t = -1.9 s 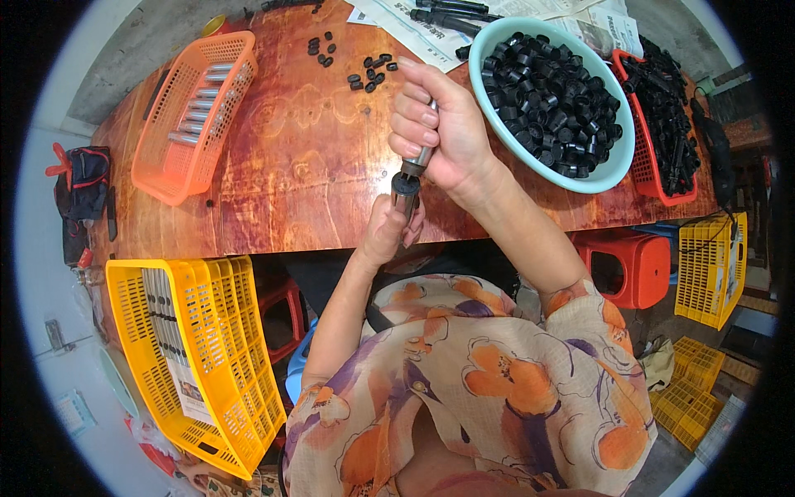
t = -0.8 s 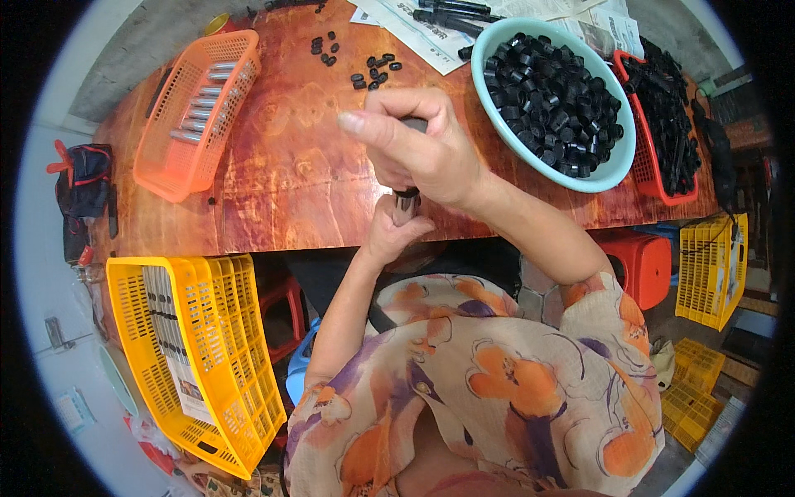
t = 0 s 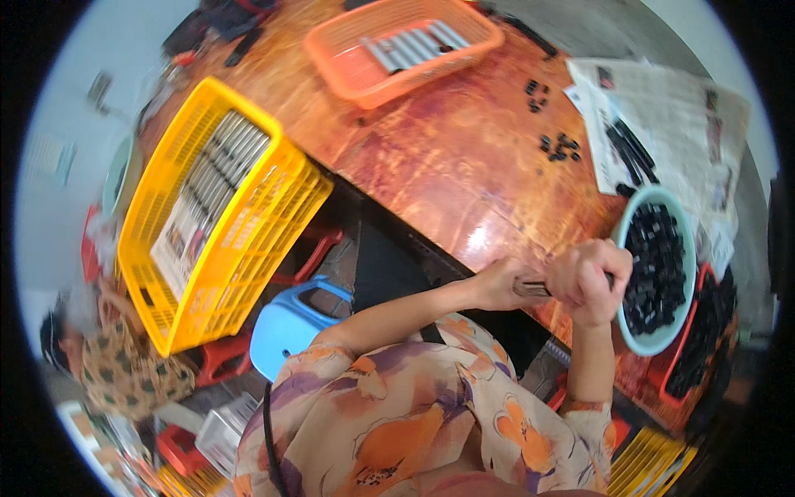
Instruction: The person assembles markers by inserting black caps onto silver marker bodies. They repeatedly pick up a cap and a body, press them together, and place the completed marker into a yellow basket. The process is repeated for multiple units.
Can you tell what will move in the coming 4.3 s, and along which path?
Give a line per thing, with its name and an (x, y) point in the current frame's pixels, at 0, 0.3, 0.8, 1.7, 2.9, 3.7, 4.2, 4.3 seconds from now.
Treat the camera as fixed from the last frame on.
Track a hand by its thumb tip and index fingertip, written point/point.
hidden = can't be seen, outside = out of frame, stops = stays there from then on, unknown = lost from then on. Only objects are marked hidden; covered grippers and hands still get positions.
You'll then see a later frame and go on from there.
silver tube body: (530, 287) (541, 279) (503, 278) (238, 224) (241, 222) hidden hidden hidden
short metal sleeve tool: (605, 281) (564, 279) (617, 272) (570, 286) (578, 282) (562, 295) (551, 291) (550, 292)
left hand: (542, 301)/(543, 289) (546, 291)/(546, 281) (490, 307)/(497, 270) (219, 235)/(224, 237) (240, 231)/(230, 224) (230, 237)/(219, 243) (214, 223)/(206, 227) (212, 223)/(206, 226)
right hand: (578, 260)/(581, 285) (596, 243)/(600, 271) (667, 224)/(657, 258) (601, 240)/(597, 268) (604, 238)/(601, 263) (598, 250)/(593, 274) (587, 243)/(582, 268) (587, 242)/(582, 266)

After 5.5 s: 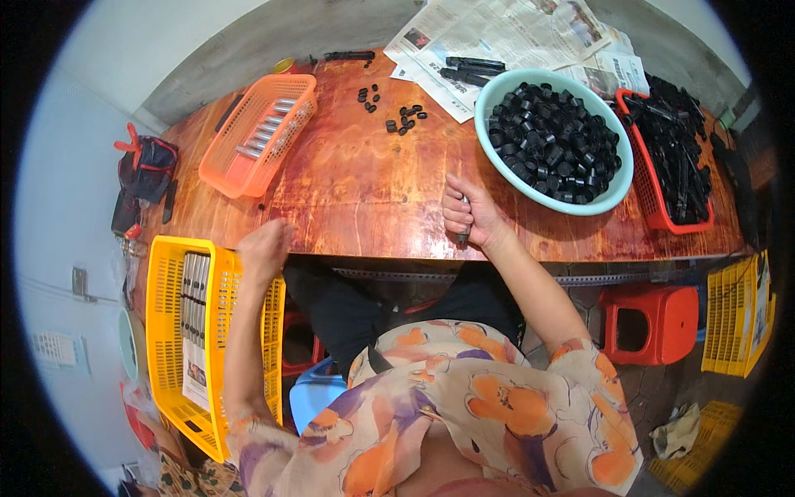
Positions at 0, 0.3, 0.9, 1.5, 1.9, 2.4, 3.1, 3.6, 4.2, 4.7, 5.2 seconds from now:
short metal sleeve tool: (463, 234) (465, 231) (448, 186) (470, 96) (461, 98) (469, 90) (453, 94) (428, 62) stops
silver tube body: (248, 153) (248, 153) (248, 153) (248, 153) (248, 153) (257, 168) (237, 173) (311, 256) (318, 255) (333, 194) (365, 176)
long black plastic insert: hidden hidden hidden hidden hidden (469, 76) (469, 76) (469, 76) (460, 75) (406, 74) (403, 166)
left hand: (286, 230)/(280, 231) (323, 174)/(321, 154) (268, 179)/(263, 176) (295, 194)/(265, 174) (270, 170)/(266, 168) (266, 171)/(257, 166) (229, 162)/(243, 158) (296, 251)/(319, 247) (303, 248)/(326, 247) (335, 183)/(349, 176) (382, 164)/(392, 156)
right hand: (452, 176)/(464, 195) (453, 176)/(466, 196) (418, 157)/(424, 153) (491, 112)/(491, 108) (473, 103)/(475, 100) (480, 86)/(492, 79) (446, 90)/(455, 94) (422, 74)/(431, 68) (475, 89)/(478, 83) (437, 96)/(447, 90) (416, 190)/(423, 195)

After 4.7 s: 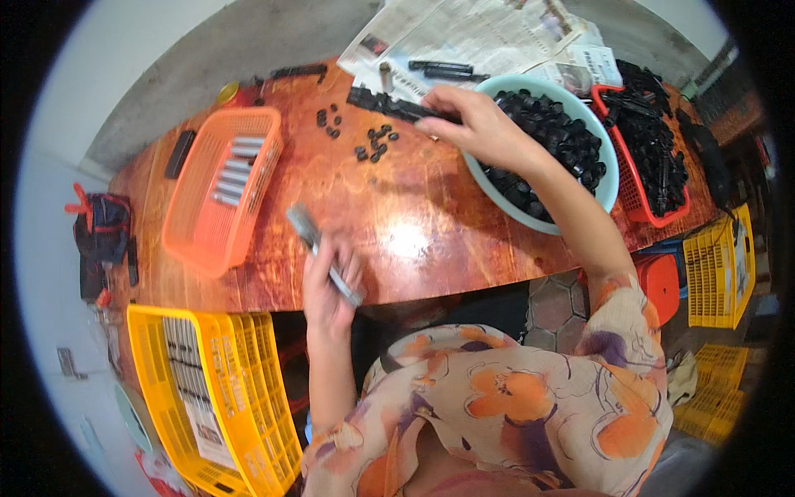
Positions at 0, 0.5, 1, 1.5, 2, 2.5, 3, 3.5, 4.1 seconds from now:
silver tube body: (324, 255) (359, 231) (326, 235) (332, 239) (341, 248) (365, 237) (370, 234) (394, 244) (390, 245)
long black plastic insert: (400, 109) (407, 223) (401, 252) (397, 265) (400, 261) (423, 259) (435, 264) (443, 272) (449, 247)
left hand: (323, 238)/(336, 227) (374, 211)/(380, 196) (299, 218)/(329, 201) (312, 214)/(333, 212) (315, 224)/(332, 243) (332, 202)/(345, 231) (343, 205)/(362, 226) (382, 211)/(399, 227) (351, 218)/(372, 232)
right hand: (426, 124)/(435, 113) (415, 236)/(419, 235) (411, 249)/(413, 272) (404, 266)/(414, 284) (392, 268)/(388, 268) (399, 266)/(406, 268) (453, 241)/(440, 206) (462, 245)/(450, 213) (446, 216)/(435, 221)

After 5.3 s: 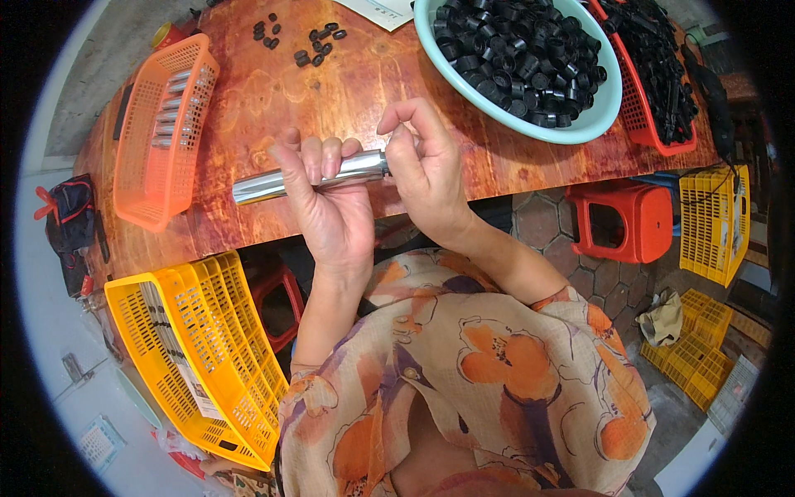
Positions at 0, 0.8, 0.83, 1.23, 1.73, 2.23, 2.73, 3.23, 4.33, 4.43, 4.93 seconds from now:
silver tube body: (309, 175) (306, 180) (307, 179) (304, 168) (302, 172) (304, 171) (304, 168) (318, 179) (323, 173) (323, 174) (329, 179)
long black plastic insert: (386, 163) (382, 164) (383, 163) (375, 159) (377, 162) (376, 169) (373, 165) (391, 185) (390, 194) (386, 197) hidden
left hand: (267, 153)/(292, 132) (270, 155)/(297, 131) (271, 154)/(298, 130) (265, 143)/(293, 130) (260, 148)/(286, 136) (264, 143)/(290, 131) (268, 140)/(290, 132) (278, 145)/(312, 149) (284, 141)/(322, 161) (287, 142)/(324, 160) (318, 148)/(346, 161)
right hand: (394, 130)/(387, 131) (384, 133)/(377, 138) (383, 133)/(376, 138) (385, 122)/(371, 131) (375, 125)/(366, 138) (383, 142)/(386, 124) (377, 134)/(374, 126) (362, 130)/(329, 146) (373, 126)/(328, 141) (371, 128)/(334, 138) (369, 152)/(358, 152)

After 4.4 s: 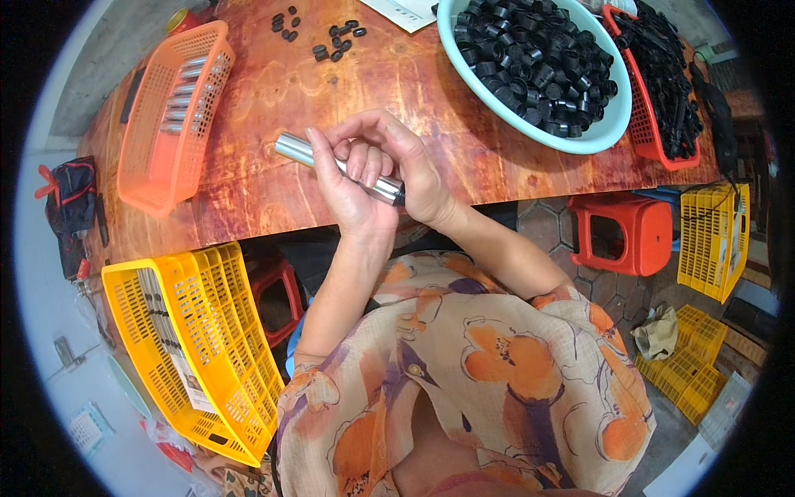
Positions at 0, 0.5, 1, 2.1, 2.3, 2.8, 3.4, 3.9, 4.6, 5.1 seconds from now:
silver tube body: (338, 168) (342, 174) (340, 147) (322, 177) (322, 175) (339, 174) (298, 174) (308, 175) (325, 173) (331, 187)
small black oval button: (322, 56) (322, 56) (322, 56) (322, 131) (312, 158) (312, 156) (325, 117) (322, 130) (313, 160) (326, 175)
left hand: (303, 133)/(340, 153) (333, 142)/(360, 156) (338, 144)/(343, 140) (299, 166)/(326, 155) (302, 167)/(327, 159) (313, 171)/(328, 148) (278, 161)/(299, 151) (293, 163)/(309, 151) (302, 158)/(325, 142) (327, 180)/(345, 180)
right hand: (391, 124)/(352, 132) (385, 149)/(372, 148) (370, 141)/(365, 137) (328, 129)/(338, 141) (323, 155)/(328, 165) (330, 168)/(336, 161) (357, 122)/(361, 104) (322, 126)/(317, 123) (328, 170)/(312, 150) (336, 189)/(315, 179)

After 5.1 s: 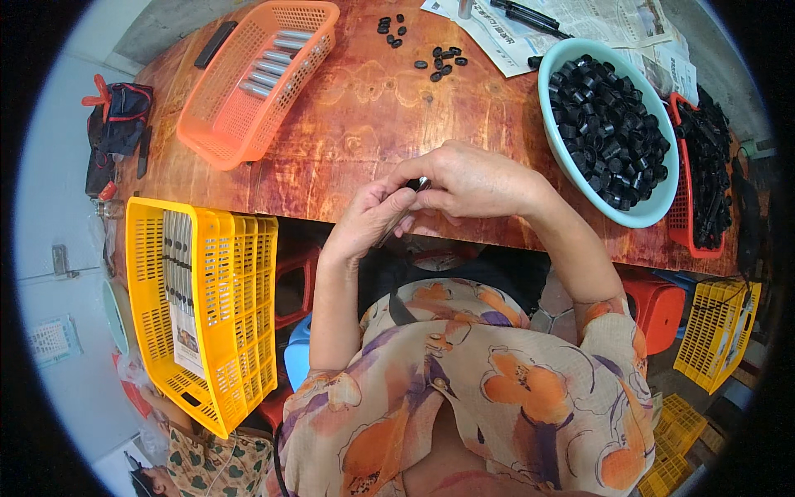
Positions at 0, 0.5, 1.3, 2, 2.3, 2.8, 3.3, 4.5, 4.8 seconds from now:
silver tube body: (409, 196) (409, 185) (410, 188) (421, 200) (415, 195) (418, 198) (429, 244) (414, 277) (412, 271)
small black oval button: (412, 184) (410, 164) (412, 173) (416, 178) (410, 173) (415, 173) hidden hidden hidden
left hand: (409, 188)/(421, 194) (383, 157)/(420, 170) (394, 162)/(415, 162) (403, 171)/(432, 168) (400, 171)/(424, 166) (403, 173)/(428, 165) (415, 208)/(445, 211) (427, 243)/(430, 257) (427, 241)/(429, 259)
right hand: (418, 200)/(399, 184) (414, 178)/(408, 156) (418, 185)/(419, 164) (449, 167)/(443, 149) (441, 178)/(438, 158) (426, 187)/(426, 179) (426, 198)/(430, 191) (377, 204)/(389, 185) (376, 198)/(381, 176)

